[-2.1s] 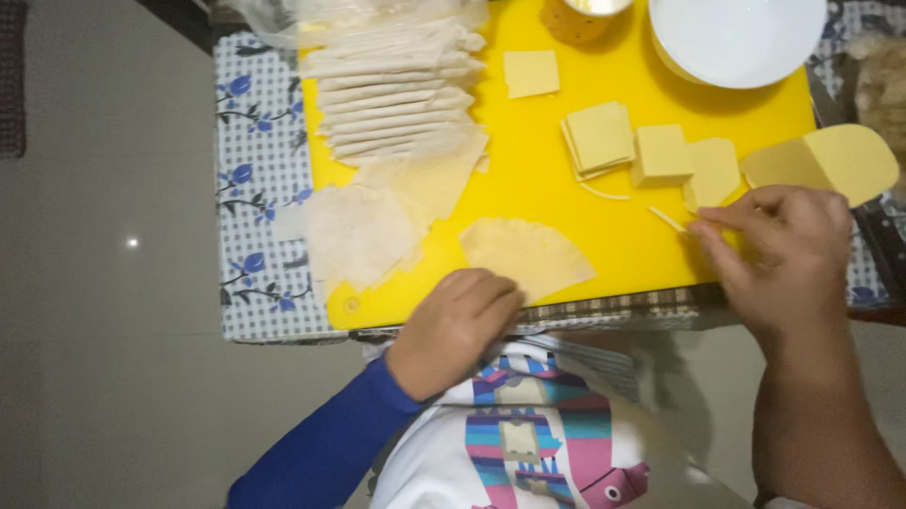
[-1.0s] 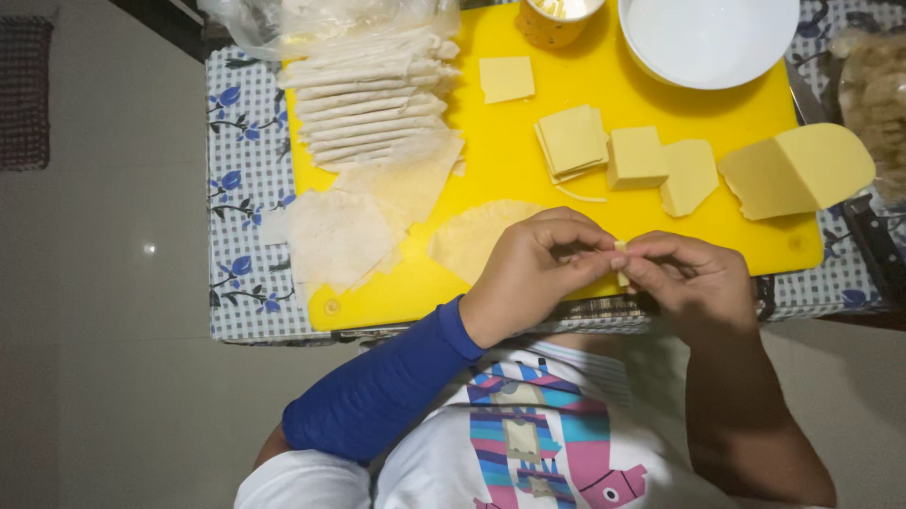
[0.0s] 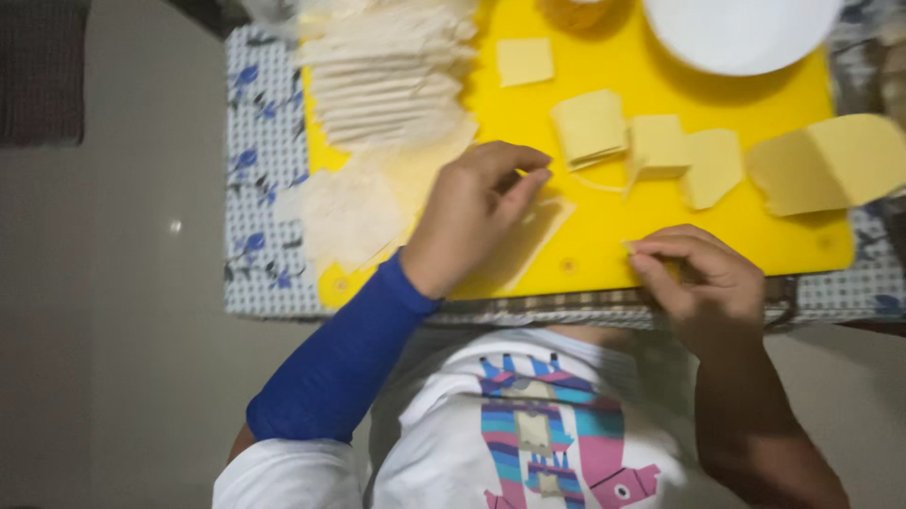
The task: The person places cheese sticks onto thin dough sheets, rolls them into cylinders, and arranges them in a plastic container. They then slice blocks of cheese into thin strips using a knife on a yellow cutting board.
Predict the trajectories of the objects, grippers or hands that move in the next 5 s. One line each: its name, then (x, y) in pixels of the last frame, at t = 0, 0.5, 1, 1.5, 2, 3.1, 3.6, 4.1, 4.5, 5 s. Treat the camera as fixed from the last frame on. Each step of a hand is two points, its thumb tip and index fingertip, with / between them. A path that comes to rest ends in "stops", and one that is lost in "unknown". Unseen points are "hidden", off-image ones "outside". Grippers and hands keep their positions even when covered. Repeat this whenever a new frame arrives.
fan-shaped dough wrapper: (538, 233) (538, 233) (519, 217) stops
thin cheese strip: (630, 247) (488, 268) (489, 262) (490, 262) hidden hidden hidden hidden hidden hidden
left hand: (542, 178)/(541, 158) (464, 277)/(465, 260) (471, 272)/(471, 258) (481, 274)/(472, 265) (470, 286)/(477, 262) (481, 280)/(473, 273) (480, 280)/(472, 270) stops
right hand: (637, 259)/(639, 250) (516, 265)/(509, 245) (517, 278)/(506, 260) (510, 278)/(501, 253) (507, 270)/(507, 259) stops

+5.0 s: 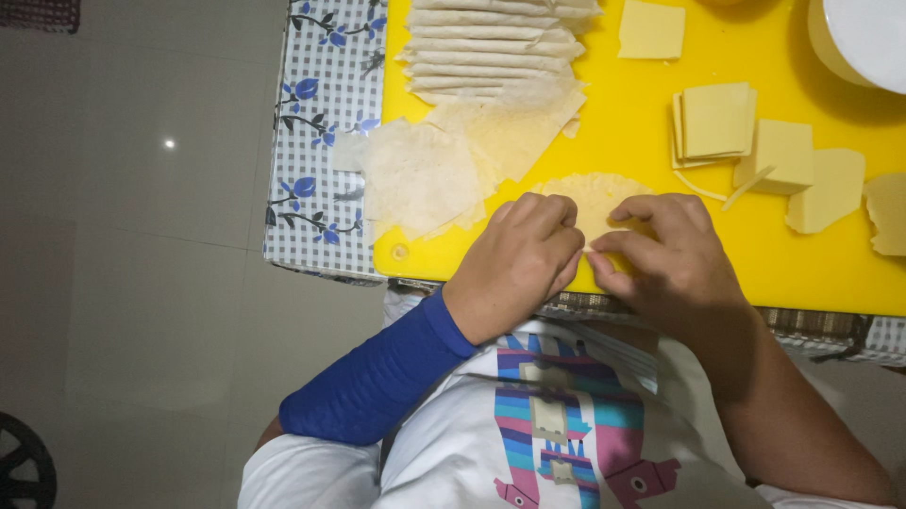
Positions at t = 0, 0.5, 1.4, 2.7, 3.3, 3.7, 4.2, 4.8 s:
left hand: (576, 260)/(574, 247) (580, 319)/(589, 250) (627, 301)/(617, 191) (590, 306)/(592, 229) (587, 300)/(591, 223) (589, 299)/(590, 223) (597, 290)/(592, 223) (606, 292)/(610, 213)
right hand: (597, 260)/(602, 244) (601, 267)/(607, 244) (625, 241)/(632, 221) (856, 59)/(900, 29) (601, 311)/(595, 206) (584, 305)/(589, 179) (647, 338)/(636, 244) (651, 285)/(668, 185)

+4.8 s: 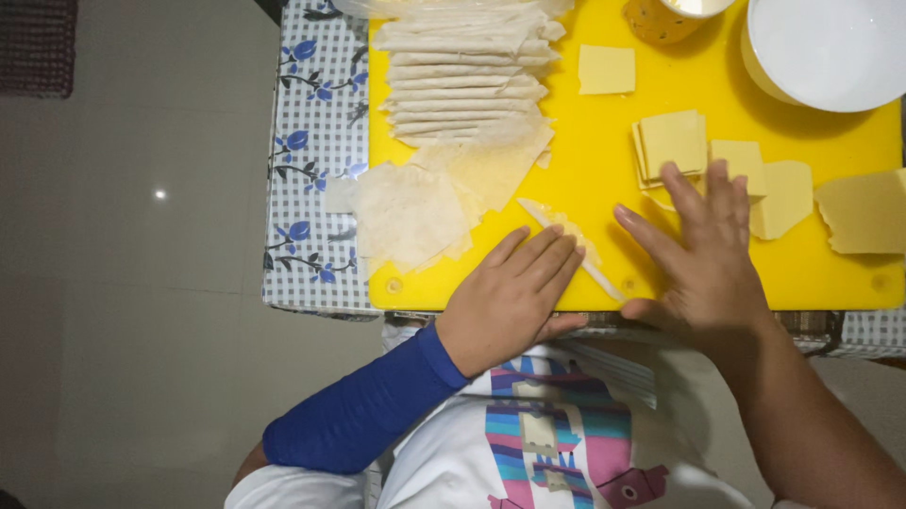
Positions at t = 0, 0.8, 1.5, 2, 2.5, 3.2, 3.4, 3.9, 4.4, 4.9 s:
fan-shaped dough wrapper: (573, 246) (593, 237) (606, 246) (586, 252) (422, 106) (477, 154) (475, 152) (468, 152) stops
torn dough wrapper: (493, 164) (493, 164) (493, 164) (493, 164) (493, 164) (535, 218) (542, 233) (544, 235) (555, 242) (603, 259)
left hand: (581, 322)/(576, 249) (623, 328)/(617, 207) (584, 250)/(596, 232) (555, 271)/(566, 252) (385, 132)/(374, 118) (439, 170)/(435, 157) (442, 162)/(441, 154) (454, 249)/(456, 208) (467, 267)/(455, 207) (588, 249)/(587, 241)
right hand: (620, 312)/(625, 220) (692, 287)/(690, 232) (654, 279)/(669, 247) (621, 275)/(632, 243) (561, 289)/(556, 249) (537, 274)/(523, 248) (548, 279)/(545, 257) (552, 277)/(550, 260) (565, 278)/(567, 260) (633, 257)/(626, 229)

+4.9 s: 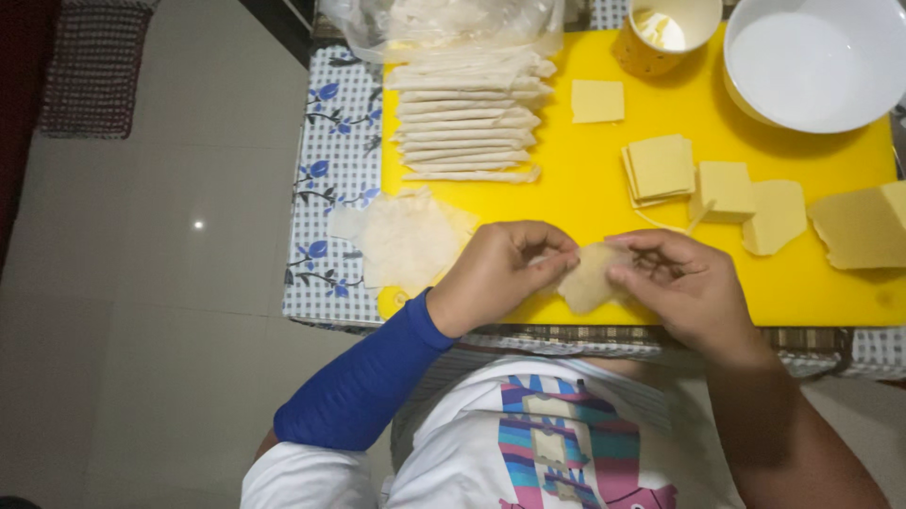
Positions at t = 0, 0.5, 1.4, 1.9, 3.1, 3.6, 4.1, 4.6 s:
torn dough wrapper: (592, 274) (566, 256) (544, 252) stops
thin cheese strip piece: (699, 216) (699, 216) (699, 216) (590, 275) (552, 281) (548, 279) hidden hidden
left hand: (572, 262)/(573, 256) (513, 292)/(528, 276) (511, 301)/(514, 285) (510, 295)/(513, 279) (541, 290)/(536, 283) (536, 293)/(542, 267) (541, 301)/(540, 287) (541, 287)/(534, 276)
right hand: (620, 271)/(612, 245) (710, 235)/(723, 215) (733, 222)/(739, 203) (610, 273)/(610, 262) (563, 301)/(565, 279) (563, 292)/(568, 281) (563, 293)/(571, 278) (560, 296)/(560, 281)

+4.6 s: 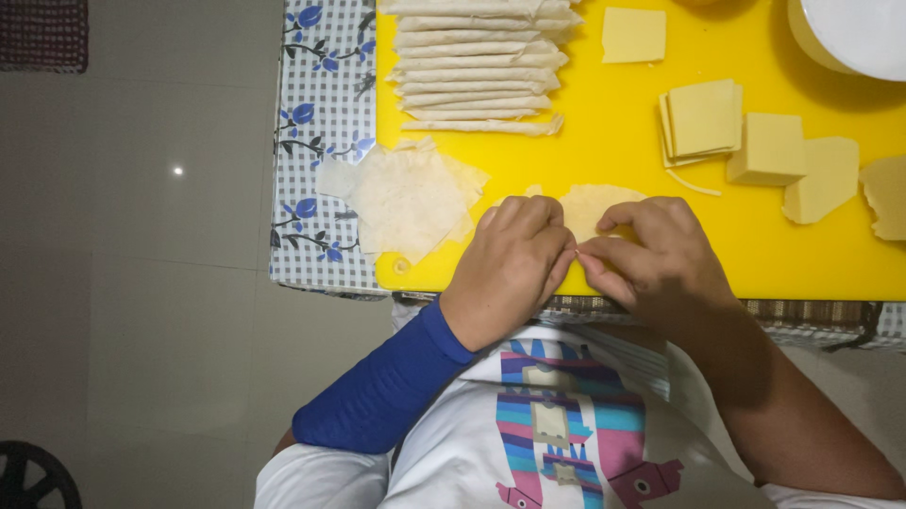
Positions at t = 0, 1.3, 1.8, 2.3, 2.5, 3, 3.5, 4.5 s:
torn dough wrapper: (585, 213) (582, 208) (581, 209) (581, 209) (581, 209) (558, 222) (578, 226) (552, 219)
left hand: (572, 256)/(566, 244) (571, 261)/(569, 246) (571, 258)/(570, 240) (573, 253)/(568, 239) (570, 249)/(568, 234) (574, 314)/(573, 253) (598, 310)/(588, 231) (593, 317)/(585, 224)
right hand: (589, 264)/(592, 248) (588, 259)/(593, 242) (591, 256)/(593, 240) (590, 255)/(594, 236) (586, 251)/(591, 234) (607, 263)/(606, 240) (655, 243)/(663, 222) (581, 262)/(591, 239)

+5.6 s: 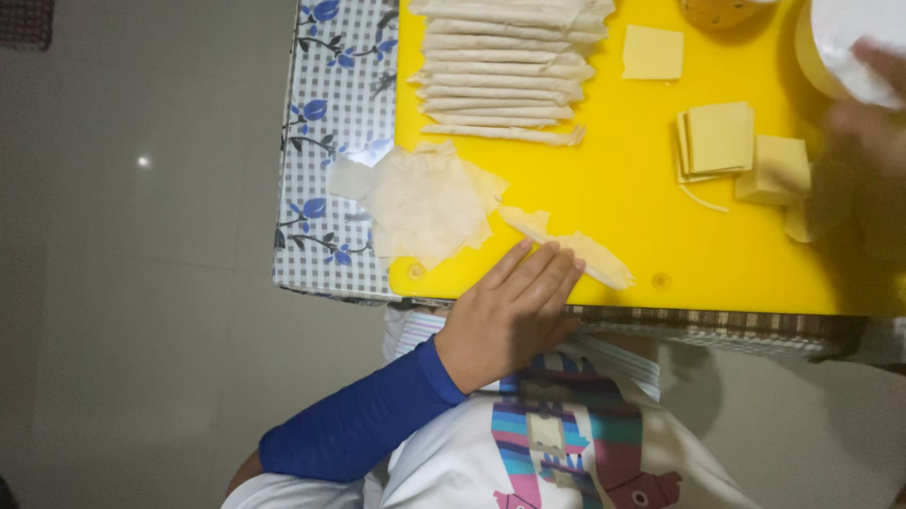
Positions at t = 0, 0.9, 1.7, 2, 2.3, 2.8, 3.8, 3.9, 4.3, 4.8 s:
left hand: (570, 324)/(576, 263) (577, 322)/(576, 265) (577, 327)/(579, 270) (577, 326)/(579, 269) (577, 323)/(578, 268) (589, 305)/(579, 266) (581, 320)/(585, 258) (583, 322)/(588, 256) (596, 328)/(597, 246) (609, 329)/(604, 237)
right hand: (769, 233)/(809, 127) (617, 358)/(599, 258) (559, 313)/(536, 205) (599, 293)/(590, 168) (767, 85)/(824, 13) (574, 320)/(541, 227) (644, 339)/(636, 244) (654, 334)/(650, 246) (641, 308)/(650, 237) (650, 306)/(658, 232)

